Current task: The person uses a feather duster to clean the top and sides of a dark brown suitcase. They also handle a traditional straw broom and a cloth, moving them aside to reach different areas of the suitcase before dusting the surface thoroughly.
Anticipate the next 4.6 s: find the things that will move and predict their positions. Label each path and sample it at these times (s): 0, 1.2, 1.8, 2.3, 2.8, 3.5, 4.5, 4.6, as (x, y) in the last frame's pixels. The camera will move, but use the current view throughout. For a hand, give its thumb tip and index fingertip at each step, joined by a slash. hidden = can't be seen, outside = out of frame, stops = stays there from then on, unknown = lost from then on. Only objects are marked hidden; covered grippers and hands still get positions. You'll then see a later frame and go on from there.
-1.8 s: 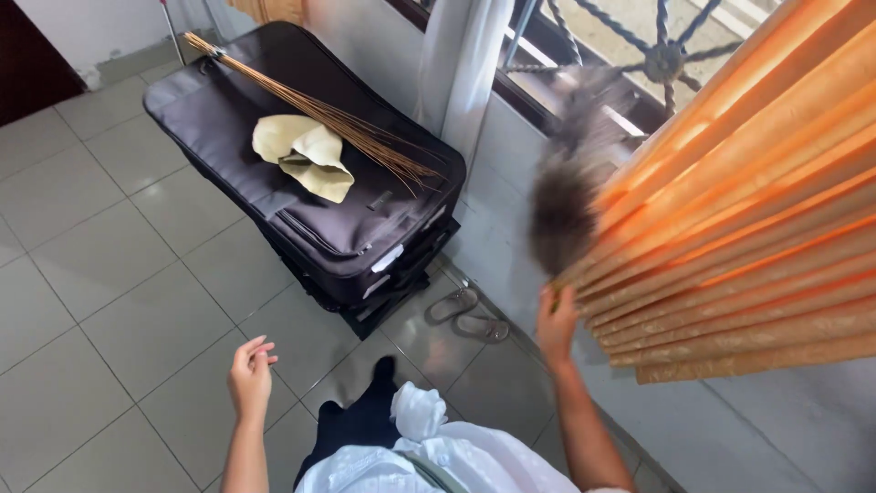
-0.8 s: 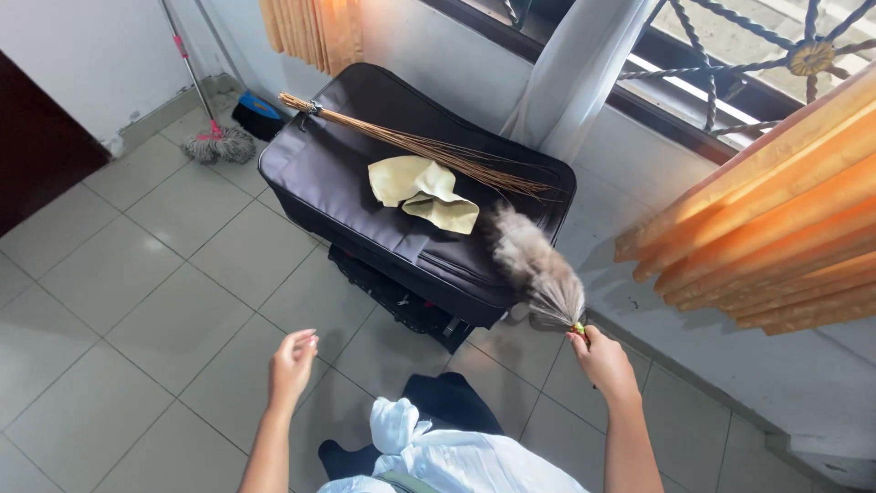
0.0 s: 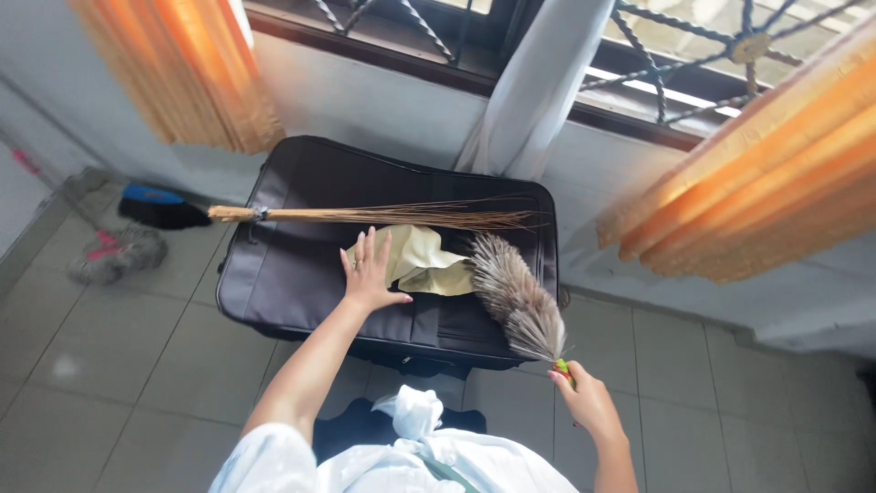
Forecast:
feather duster: (520, 301) (532, 318) (505, 289) (485, 272) (408, 244) (266, 273) (345, 251) (327, 264)
straw broom: (370, 215) (361, 243) (350, 254) (300, 212) (173, 250) (112, 270) (211, 253) (219, 248)
pale yellow cloth: (415, 260) (423, 271) (416, 256) (316, 189) (177, 240) (118, 278) (215, 260) (223, 255)
left hand: (408, 299)/(386, 234) (396, 280)/(410, 235) (388, 271)/(361, 235) (300, 231)/(301, 210) (175, 289)/(180, 269) (132, 328)/(132, 314) (204, 308)/(211, 282) (217, 302)/(219, 286)
right hand: (552, 371)/(558, 381) (498, 406)/(505, 408) (501, 372)/(505, 372) (438, 342)/(454, 339) (385, 313)/(399, 305) (331, 335)/(341, 311) (375, 321)/(385, 319) (384, 332)/(393, 327)

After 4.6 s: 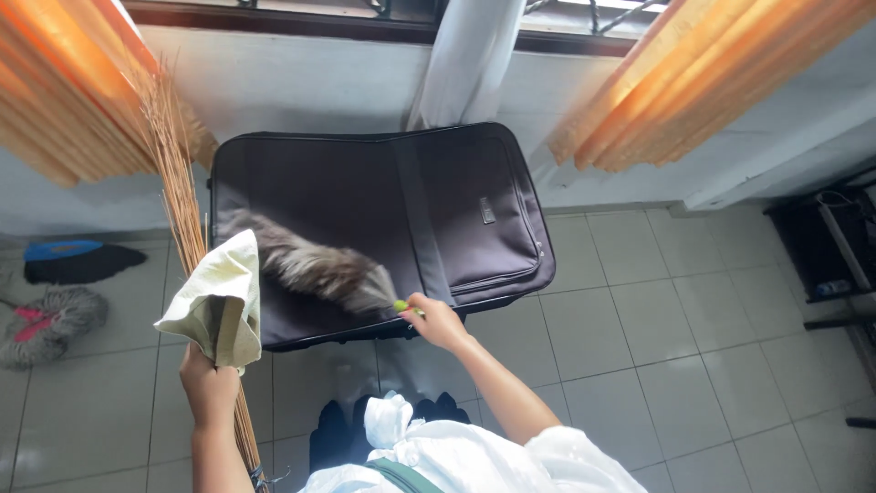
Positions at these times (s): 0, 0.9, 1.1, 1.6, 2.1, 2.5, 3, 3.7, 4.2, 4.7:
feather duster: (322, 270) (513, 269) (358, 341) (383, 274) (384, 246) (392, 214) (288, 252) (408, 303) (480, 319) (517, 290)
straw broom: (203, 294) (294, 248) (285, 246) (224, 238) (85, 328) (83, 348) (149, 279) (334, 181) (350, 200) (330, 199)
pale yellow cloth: (215, 301) (305, 264) (293, 262) (232, 268) (104, 349) (113, 374) (176, 312) (347, 208) (375, 219) (364, 209)
left hand: (226, 351)/(220, 334) (288, 295)/(287, 286) (278, 294)/(276, 285) (215, 298)/(213, 291) (110, 399)/(107, 381) (114, 432)/(106, 408) (153, 352)/(143, 340) (315, 203)/(346, 180) (347, 227)/(376, 195) (328, 308)/(335, 270)
right hand: (405, 315)/(411, 308) (486, 349)/(491, 351) (417, 395)/(419, 388) (385, 356)/(397, 354) (375, 317)/(388, 315) (408, 267)/(422, 268) (374, 297)/(380, 291) (410, 363)/(421, 363) (436, 345)/(418, 341) (449, 304)/(451, 309)

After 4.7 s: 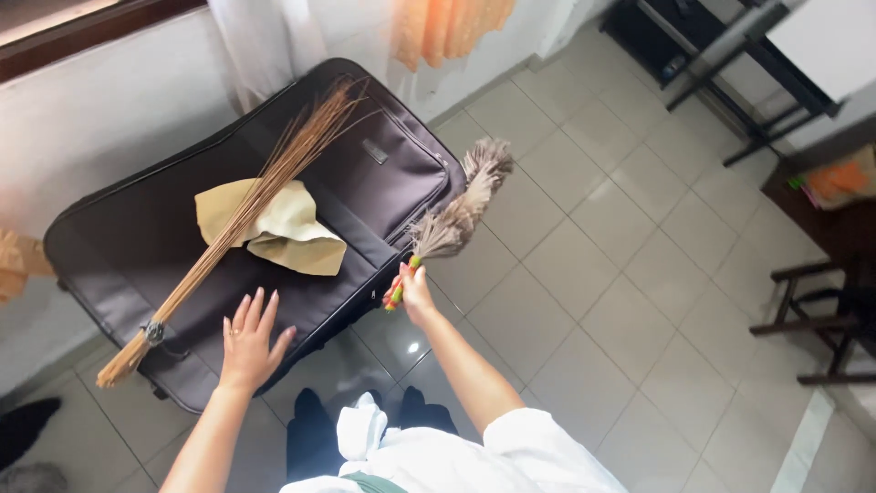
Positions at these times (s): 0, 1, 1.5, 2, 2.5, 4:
feather duster: (454, 216) (335, 337) (351, 298) (305, 350) (263, 398) (211, 412)
left hand: (293, 333)/(278, 295) (279, 346)/(271, 319) (240, 384)/(244, 356) (225, 399)/(235, 370) (226, 401)/(235, 371) outside
right hand: (403, 263)/(408, 266) (290, 386)/(289, 396) (284, 329)/(290, 333) (262, 361)/(262, 371) (231, 433)/(233, 440) (251, 456)/(272, 446)

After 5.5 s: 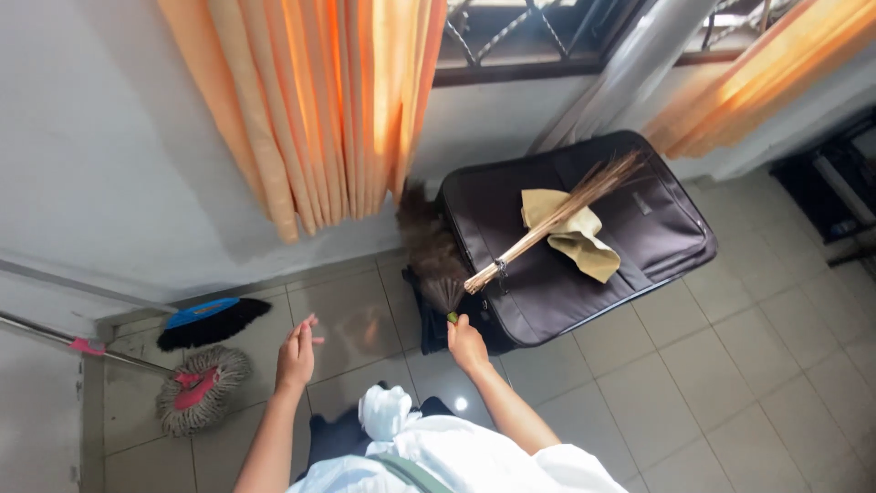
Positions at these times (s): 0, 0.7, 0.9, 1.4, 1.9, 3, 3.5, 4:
feather duster: (433, 256) (437, 279) (463, 376) (560, 468) (570, 435) (577, 341) (581, 331) (656, 289)
left hand: (303, 326)/(314, 316) (340, 232)/(353, 235) (361, 232)/(372, 237) (469, 284)/(485, 266) (488, 293)/(507, 276) (541, 333)/(562, 315) (538, 327)/(551, 305) (559, 325)/(567, 302)
right hand: (450, 326)/(459, 327) (449, 366)/(460, 372) (455, 453)/(465, 459) (480, 488)/(469, 489) (513, 440)/(499, 443) (517, 366)/(504, 368) (524, 360)/(510, 364) (613, 310)/(599, 316)

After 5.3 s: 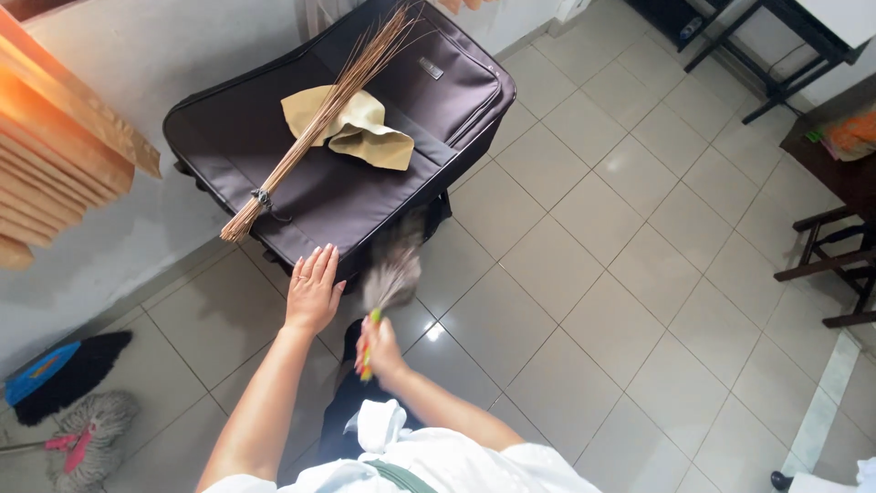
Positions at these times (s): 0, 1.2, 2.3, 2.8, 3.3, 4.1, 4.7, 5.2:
feather duster: (393, 274) (483, 277) (540, 136) (529, 116) (519, 107) (478, 54) (493, 67) (518, 86)
left hand: (346, 284)/(337, 250) (342, 271)/(341, 252) (442, 227)/(429, 201) (483, 181)/(466, 157) (511, 134)/(484, 122) (518, 82)/(501, 62) (510, 93)/(489, 79) (512, 92)/(486, 86)
right hand: (370, 318)/(368, 329) (466, 348)/(458, 352) (528, 206)/(526, 216) (547, 173)/(544, 187) (551, 154)/(552, 161) (511, 99)/(514, 108) (533, 98)/(537, 108) (560, 109)/(556, 120)

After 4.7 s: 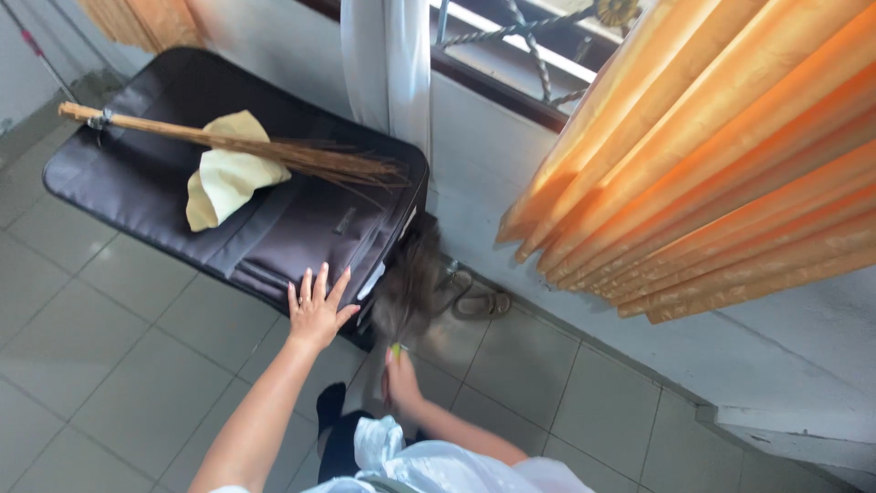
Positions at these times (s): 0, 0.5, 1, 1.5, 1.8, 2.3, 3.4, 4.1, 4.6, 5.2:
feather duster: (409, 285) (393, 323) (413, 266) (416, 242) (405, 311) (310, 362) (234, 293) (100, 193) (70, 159) outside
left hand: (355, 309)/(348, 272) (353, 310)/(340, 273) (350, 304)/(340, 272) (347, 302)/(340, 270) (345, 295)/(328, 262) (281, 384)/(256, 364) (187, 456)/(182, 448) (25, 392)/(27, 388) outside outside
right hand: (391, 351)/(388, 364) (376, 391)/(376, 396) (392, 335)/(394, 346) (396, 306)/(398, 318) (405, 403)/(405, 411) (405, 425)/(414, 417) (312, 340)/(328, 335) (170, 259)/(191, 260) (130, 228)/(149, 231) (49, 111)/(65, 107)

